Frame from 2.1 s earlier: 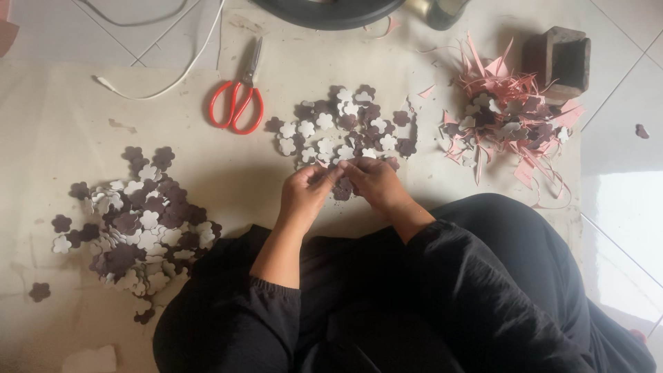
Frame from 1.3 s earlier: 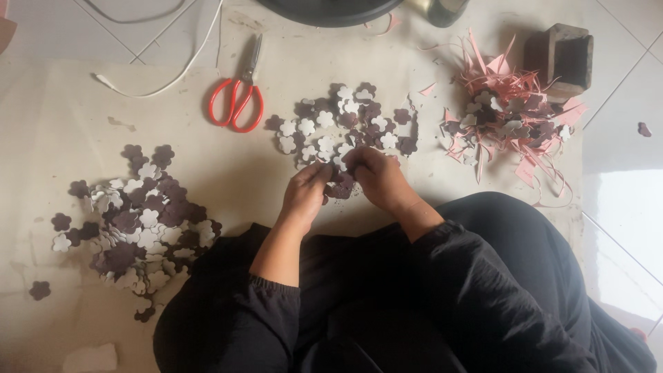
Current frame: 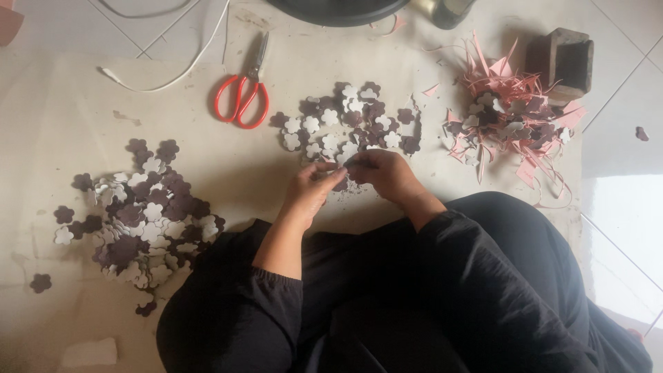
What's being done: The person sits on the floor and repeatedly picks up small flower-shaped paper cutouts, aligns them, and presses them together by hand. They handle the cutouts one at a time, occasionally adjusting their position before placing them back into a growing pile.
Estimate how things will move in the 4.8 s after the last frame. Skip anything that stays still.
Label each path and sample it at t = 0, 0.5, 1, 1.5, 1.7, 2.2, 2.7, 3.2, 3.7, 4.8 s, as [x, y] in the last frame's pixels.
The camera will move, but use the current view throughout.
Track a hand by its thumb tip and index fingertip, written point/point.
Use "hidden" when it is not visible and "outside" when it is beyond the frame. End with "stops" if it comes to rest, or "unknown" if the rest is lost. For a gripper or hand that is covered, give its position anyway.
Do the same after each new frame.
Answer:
stack of flower cutouts: [323, 174] [294, 178] [301, 183] [293, 177] [297, 183] [289, 174] [155, 196] hidden hidden hidden
stack of flower cutouts: hidden hidden hidden hidden hidden hidden hidden hidden [316, 177] [296, 183]
left hand: [341, 171]/[335, 171] [289, 164]/[298, 164] [308, 162]/[305, 174] [307, 168]/[306, 169] [300, 164]/[301, 181] [291, 158]/[292, 174] [175, 195]/[182, 198] [207, 194]/[182, 176] [313, 183]/[321, 170] [295, 173]/[298, 161]
right hand: [352, 172]/[350, 168] [316, 188]/[313, 180] [332, 167]/[325, 163] [320, 169]/[318, 162] [314, 171]/[313, 170] [350, 196]/[371, 174] [351, 199]/[359, 177] [360, 192]/[353, 178] [346, 173]/[346, 174] [343, 175]/[343, 164]

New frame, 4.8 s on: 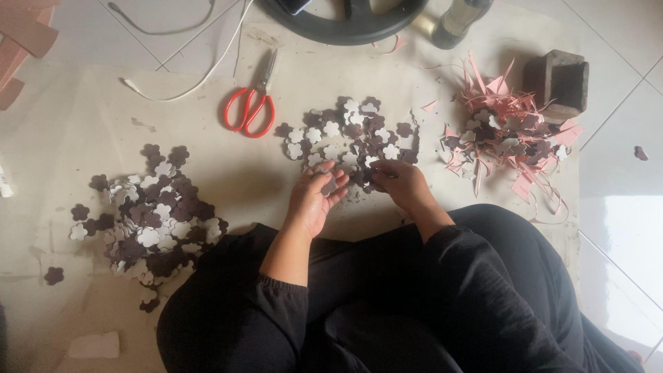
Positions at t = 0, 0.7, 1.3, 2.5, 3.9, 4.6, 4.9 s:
left hand: [329, 174]/[331, 163] [335, 173]/[337, 177] [329, 170]/[338, 167] [342, 181]/[341, 179] [331, 171]/[329, 171] [328, 174]/[318, 165] [347, 186]/[342, 179]
right hand: [374, 178]/[374, 168] [356, 189]/[350, 176] [384, 185]/[393, 176] [355, 171]/[350, 173] [362, 189]/[364, 179] [362, 186]/[360, 167] [351, 185]/[351, 183]

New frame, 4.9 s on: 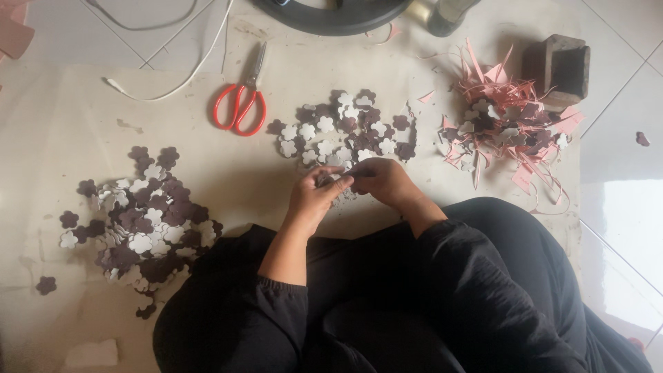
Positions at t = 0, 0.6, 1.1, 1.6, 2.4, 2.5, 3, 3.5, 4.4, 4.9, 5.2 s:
stack of flower cutouts: [326, 180] [317, 177] [319, 181] [345, 199] [321, 175] [321, 178] [319, 178] [323, 183] [328, 186] [363, 206] [348, 197]
brown and white flower cutout: hidden hidden hidden hidden hidden hidden hidden hidden hidden [395, 185] [376, 183]
left hand: [346, 182]/[341, 175] [316, 166]/[314, 165] [326, 170]/[320, 162] [351, 177]/[349, 181] [324, 168]/[318, 165] [322, 169]/[317, 163] [323, 165]/[322, 156] [338, 176]/[332, 173] [337, 174]/[338, 175] [388, 204]/[390, 179] [370, 193]/[361, 184]
right hand: [350, 181]/[351, 179] [363, 157]/[361, 151] [353, 159]/[350, 151] [389, 170]/[378, 163] [350, 215]/[345, 204] [349, 216]/[347, 208] [358, 183]/[355, 183] [352, 162]/[349, 165] [533, 125]/[508, 122] [442, 135]/[376, 133] [380, 173]/[361, 146]

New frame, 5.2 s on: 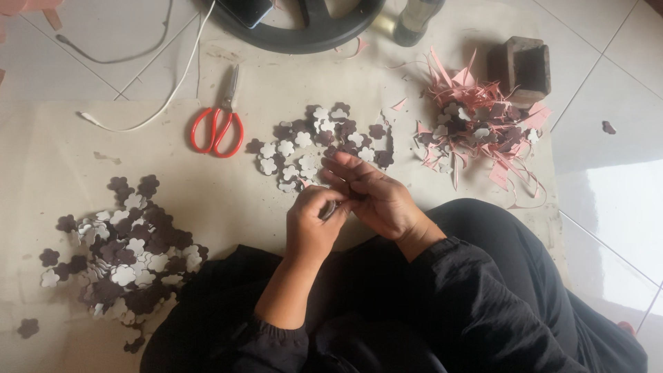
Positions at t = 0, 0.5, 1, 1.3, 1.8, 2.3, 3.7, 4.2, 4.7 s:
stack of flower cutouts: [328, 209] [320, 205] [318, 204] [304, 200] [306, 202] [303, 203] [311, 203] [307, 199] [294, 199]
brown and white flower cutout: [355, 193] [353, 193] [344, 188] [336, 177] [332, 177] [331, 178] [334, 179] [332, 183] hidden
left hand: [350, 204]/[341, 195] [347, 197]/[343, 198] [339, 196]/[339, 189] [328, 189]/[323, 186] [332, 194]/[329, 191] [325, 193]/[325, 186] [303, 178]/[321, 181] [294, 189]/[311, 182] [294, 181]/[284, 179]
right hand: [358, 183]/[337, 158] [371, 184]/[340, 159] [344, 201]/[339, 149] [345, 194]/[338, 171] [342, 187]/[342, 182] [336, 195]/[337, 184] [346, 176]/[341, 175] [342, 180]/[335, 177] [362, 165]/[361, 162]

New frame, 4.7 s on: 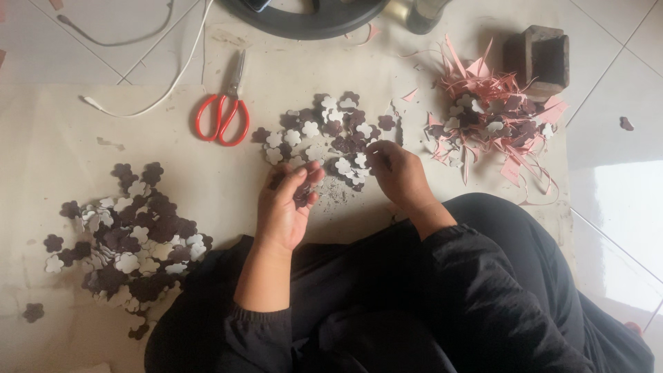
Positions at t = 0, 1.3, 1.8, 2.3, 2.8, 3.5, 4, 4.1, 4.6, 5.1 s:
stack of flower cutouts: [301, 190] [301, 185] [302, 178] [304, 183] [303, 194] [320, 191] [319, 192] [318, 191] [315, 189] [316, 183]
left hand: [301, 171]/[291, 169] [321, 175]/[319, 174] [312, 177]/[314, 173] [304, 174]/[297, 173] [301, 186]/[304, 163] [342, 190]/[339, 189] [334, 182]/[337, 191] [338, 181]/[335, 191] [319, 182]/[318, 165] [341, 177]/[335, 176]
right hand: [370, 157]/[369, 153] [332, 169]/[324, 165] [332, 166]/[324, 164] [357, 159]/[355, 149] [364, 152]/[363, 144] [357, 163]/[345, 153] [342, 172]/[338, 170] [341, 173]/[337, 173] [375, 145]/[362, 134] [353, 160]/[349, 151]

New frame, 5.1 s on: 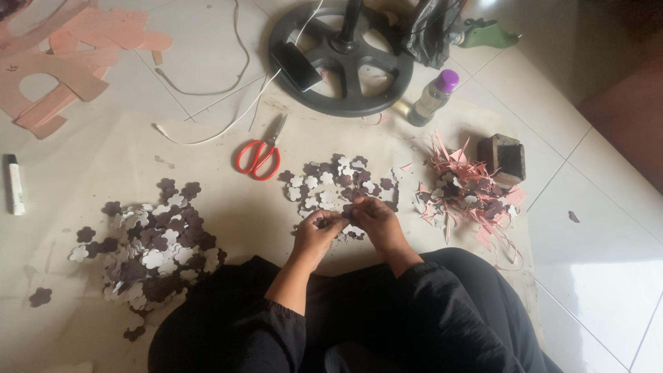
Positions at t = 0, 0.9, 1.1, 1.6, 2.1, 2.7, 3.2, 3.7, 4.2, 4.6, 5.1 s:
stack of flower cutouts: [325, 223] [327, 233] [327, 227] [321, 228] [324, 224] [321, 224] [322, 225] [339, 232] [324, 227] [213, 208] hidden
left hand: [347, 220]/[341, 220] [323, 205]/[341, 221] [330, 214]/[335, 214] [332, 216]/[333, 219] [345, 224]/[342, 218] [341, 222]/[337, 226] [341, 220]/[340, 223] [339, 209]/[350, 218] [316, 206]/[339, 207] [222, 196]/[222, 193] [165, 210]/[126, 219]
right hand: [357, 210]/[355, 202] [332, 230]/[338, 226] [364, 209]/[363, 204] [381, 209]/[389, 205] [367, 213]/[359, 215] [365, 205]/[357, 201] [367, 206]/[361, 205] [348, 223]/[348, 217] [317, 238]/[331, 195] [356, 236]/[370, 201] [370, 217]/[372, 216]

